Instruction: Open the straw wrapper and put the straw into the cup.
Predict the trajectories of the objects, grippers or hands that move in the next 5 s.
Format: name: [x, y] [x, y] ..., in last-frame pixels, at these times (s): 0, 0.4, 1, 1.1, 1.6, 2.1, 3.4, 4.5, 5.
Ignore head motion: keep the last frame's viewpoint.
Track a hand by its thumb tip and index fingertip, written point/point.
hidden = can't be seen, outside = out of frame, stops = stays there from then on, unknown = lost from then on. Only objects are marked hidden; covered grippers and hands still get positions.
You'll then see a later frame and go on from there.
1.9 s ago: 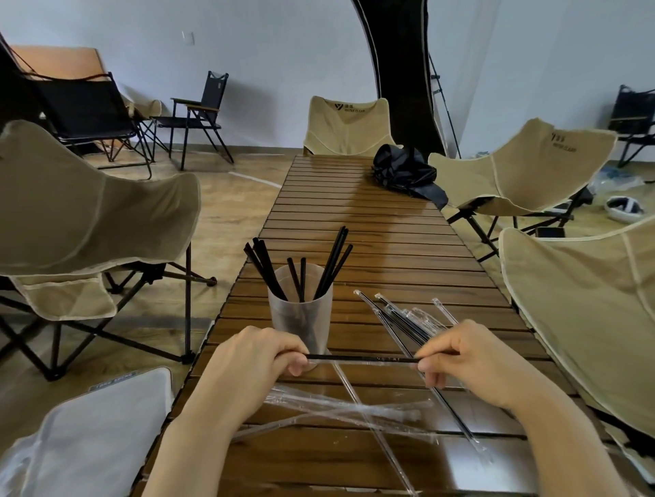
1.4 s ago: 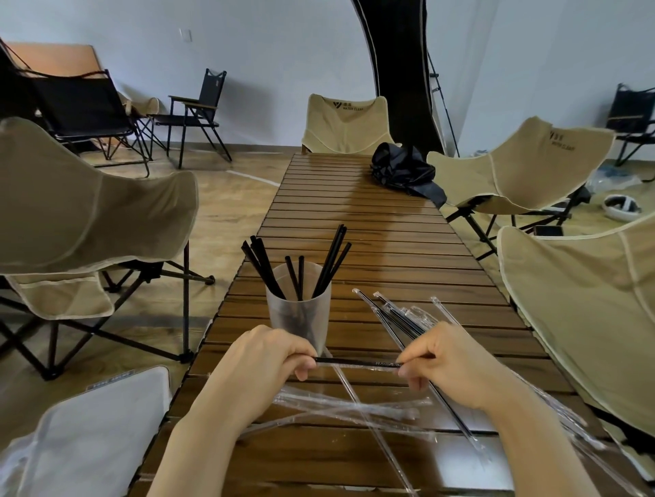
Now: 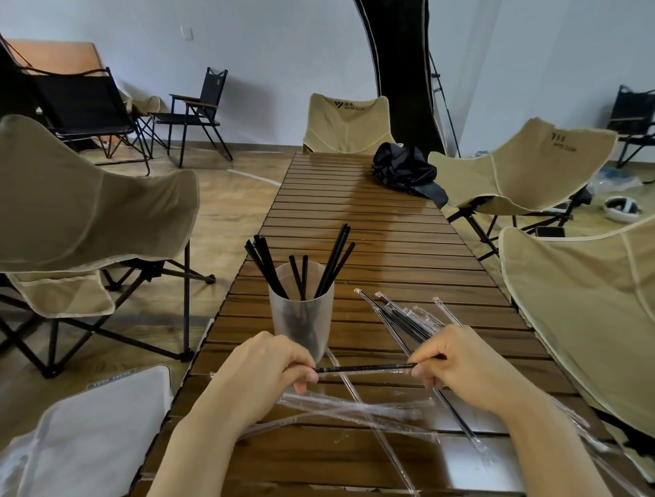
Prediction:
black plastic straw: [363, 369] [369, 362] [398, 369] [397, 368] [394, 367] [388, 366] [375, 360] [338, 354] [285, 251]
clear straw wrapper: [363, 370] [370, 364] [400, 370] [399, 369] [401, 370] [395, 368] [395, 358] [432, 346] [431, 393]
left hand: [324, 370]/[324, 381] [314, 359]/[317, 372] [355, 376]/[350, 382] [347, 376]/[347, 377] [325, 374]/[314, 373] [315, 371]/[310, 372] [302, 365]/[305, 372] [313, 351]/[324, 368] [300, 274]/[307, 265]
right hand: [409, 367]/[410, 384] [433, 368]/[428, 384] [378, 367]/[370, 374] [384, 368]/[377, 375] [406, 368]/[404, 375] [422, 362]/[416, 369] [435, 354]/[424, 356] [436, 342]/[436, 367] [409, 330]/[415, 304]

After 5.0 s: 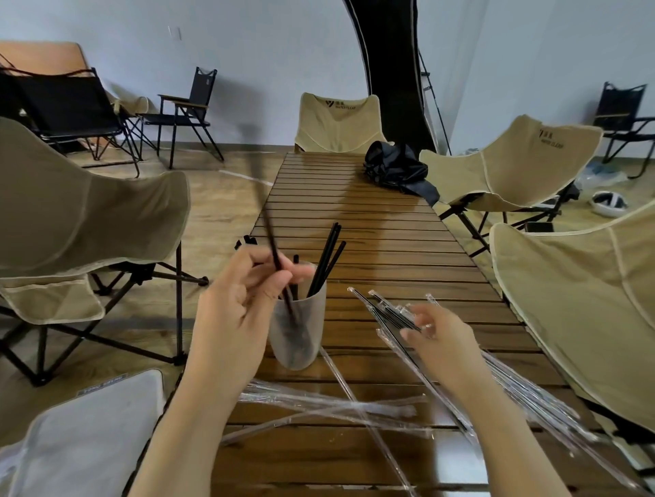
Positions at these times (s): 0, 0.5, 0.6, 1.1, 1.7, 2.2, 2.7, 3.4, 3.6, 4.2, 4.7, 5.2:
black plastic straw: [274, 251] [294, 267] [294, 279] [294, 292] hidden hidden hidden hidden hidden hidden hidden hidden
black plastic straw: [411, 361] [411, 361] [411, 361] [411, 361] [411, 361] [398, 372] [426, 335] [377, 351] [374, 353] [364, 353] [359, 359] [367, 367]
clear straw wrapper: [411, 361] [411, 361] [411, 361] [411, 361] [411, 361] [398, 372] [426, 335] [378, 353] [374, 355] [364, 355] [359, 360] [367, 368]
left hand: [290, 274]/[298, 264] [300, 292]/[294, 276] [298, 295]/[287, 272] [308, 296]/[294, 282] [316, 302]/[308, 296] [369, 375]/[362, 378] [360, 363]/[366, 337] [333, 346]/[333, 363] [331, 344]/[331, 359] [343, 347]/[347, 356] [311, 353]/[307, 380] [319, 362]/[314, 384]
right hand: [401, 327]/[407, 302] [328, 285]/[323, 264] [330, 288]/[325, 271] [305, 269]/[297, 228] [434, 350]/[434, 340] [393, 366]/[404, 368] [424, 340]/[418, 332] [417, 354]/[423, 374] [412, 353]/[418, 376] [377, 355]/[394, 383] [408, 358]/[412, 376] [405, 362]/[409, 381]

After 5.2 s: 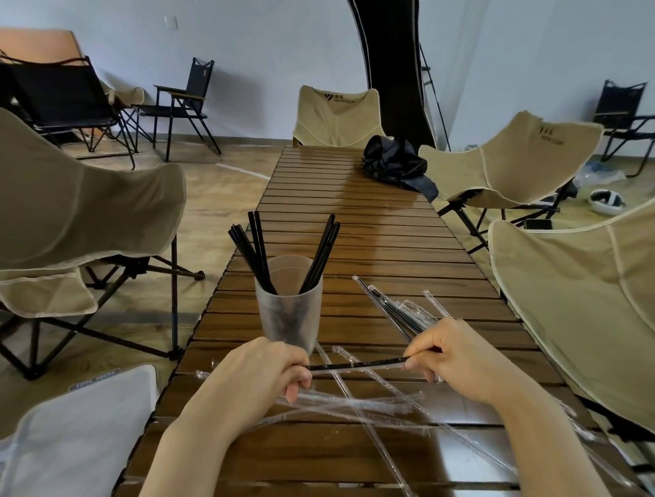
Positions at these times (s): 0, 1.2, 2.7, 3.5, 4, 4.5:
black plastic straw: [363, 365] [375, 360] [344, 333] [316, 286] [241, 234] [236, 214]
clear straw wrapper: [363, 366] [378, 360] [391, 342] [378, 328] [410, 339] [400, 357]
left hand: [315, 359]/[310, 382] [323, 364]/[316, 383] [262, 317]/[270, 315] [307, 285]/[313, 266] [222, 213]/[252, 218] [233, 204]/[242, 205]
right hand: [402, 359]/[406, 379] [415, 356]/[409, 368] [450, 359]/[438, 345] [371, 341]/[367, 341] [386, 341]/[384, 346] [388, 360]/[396, 369]

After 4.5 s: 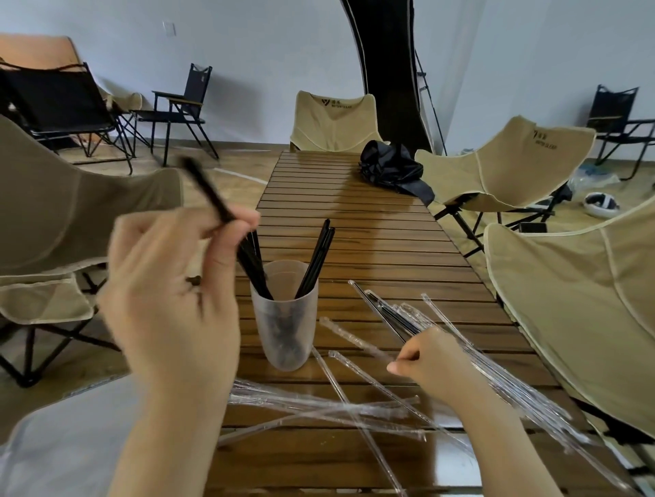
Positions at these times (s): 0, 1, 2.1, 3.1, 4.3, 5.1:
clear straw wrapper: [394, 362] [419, 404] stops
black plastic straw: hidden [414, 360] [436, 349] [386, 327] [366, 342] [380, 351]
clear straw wrapper: hidden [414, 360] [436, 349] [386, 327] [365, 344] [380, 351]
left hand: [226, 212]/[236, 212] [342, 288]/[325, 262] [385, 349]/[379, 318] [336, 320]/[327, 344] [306, 340]/[304, 366] [323, 365]/[318, 374]
right hand: [384, 365]/[392, 374] [421, 367]/[422, 363] [448, 353]/[440, 349] [454, 330]/[452, 341] [423, 343]/[417, 343] [420, 343]/[407, 342]

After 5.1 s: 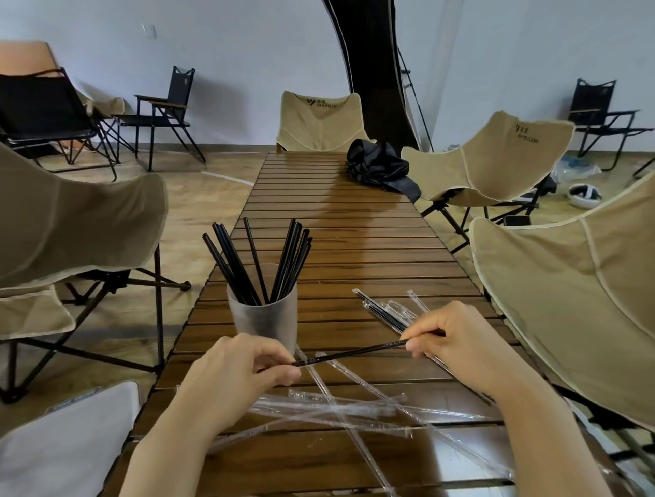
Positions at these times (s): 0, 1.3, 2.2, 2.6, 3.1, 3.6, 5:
black plastic straw: [363, 350] [362, 352] [358, 357] [334, 354] [317, 355] [253, 328] [195, 266]
left hand: [306, 367]/[301, 377] [288, 373]/[292, 373] [280, 371]/[280, 370] [253, 360]/[247, 361] [283, 352]/[285, 358] [232, 304]/[211, 269] [184, 249]/[206, 244]
right hand: [404, 341]/[390, 340] [414, 340]/[400, 340] [416, 353]/[404, 356] [425, 358]/[417, 352] [395, 349]/[385, 352] [398, 344]/[393, 352] [381, 355]/[376, 361]

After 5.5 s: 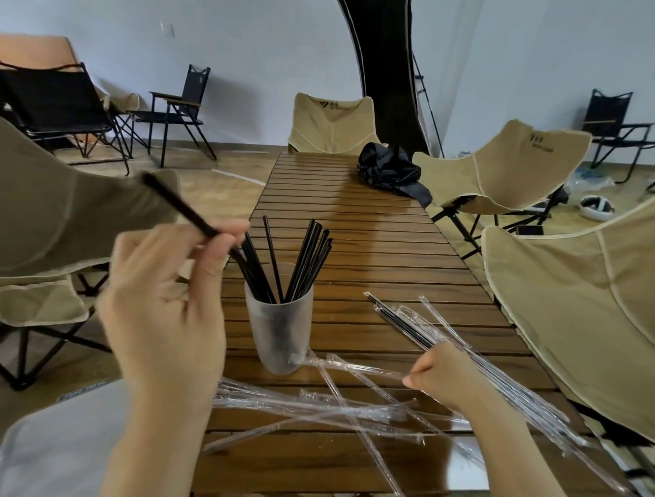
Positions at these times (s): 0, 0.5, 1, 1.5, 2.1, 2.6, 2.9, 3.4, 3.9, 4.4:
black plastic straw: [217, 238] [267, 287] [273, 287] hidden hidden hidden hidden hidden hidden hidden
clear straw wrapper: [389, 373] [367, 375] [373, 385] [373, 385] [373, 385] hidden hidden hidden hidden hidden
black straw in clear wrapper: hidden hidden [435, 353] [439, 355] [431, 377] [423, 362] [408, 354] [377, 368] [354, 344] [349, 341]
left hand: [214, 231]/[224, 226] [277, 306]/[268, 292] [290, 289]/[254, 280] [387, 325]/[375, 323] [399, 362]/[384, 361] [375, 355]/[365, 356] [379, 350]/[388, 321] [364, 365]/[365, 365] [298, 336]/[303, 358] [287, 344]/[288, 369]
right hand: [404, 379]/[405, 377] [392, 370]/[389, 375] [426, 362]/[434, 362] [438, 370]/[436, 354] [444, 368]/[438, 369] [429, 361]/[425, 371] [409, 354]/[398, 352] [392, 373]/[385, 363] [409, 343]/[403, 342] [413, 334]/[403, 334]

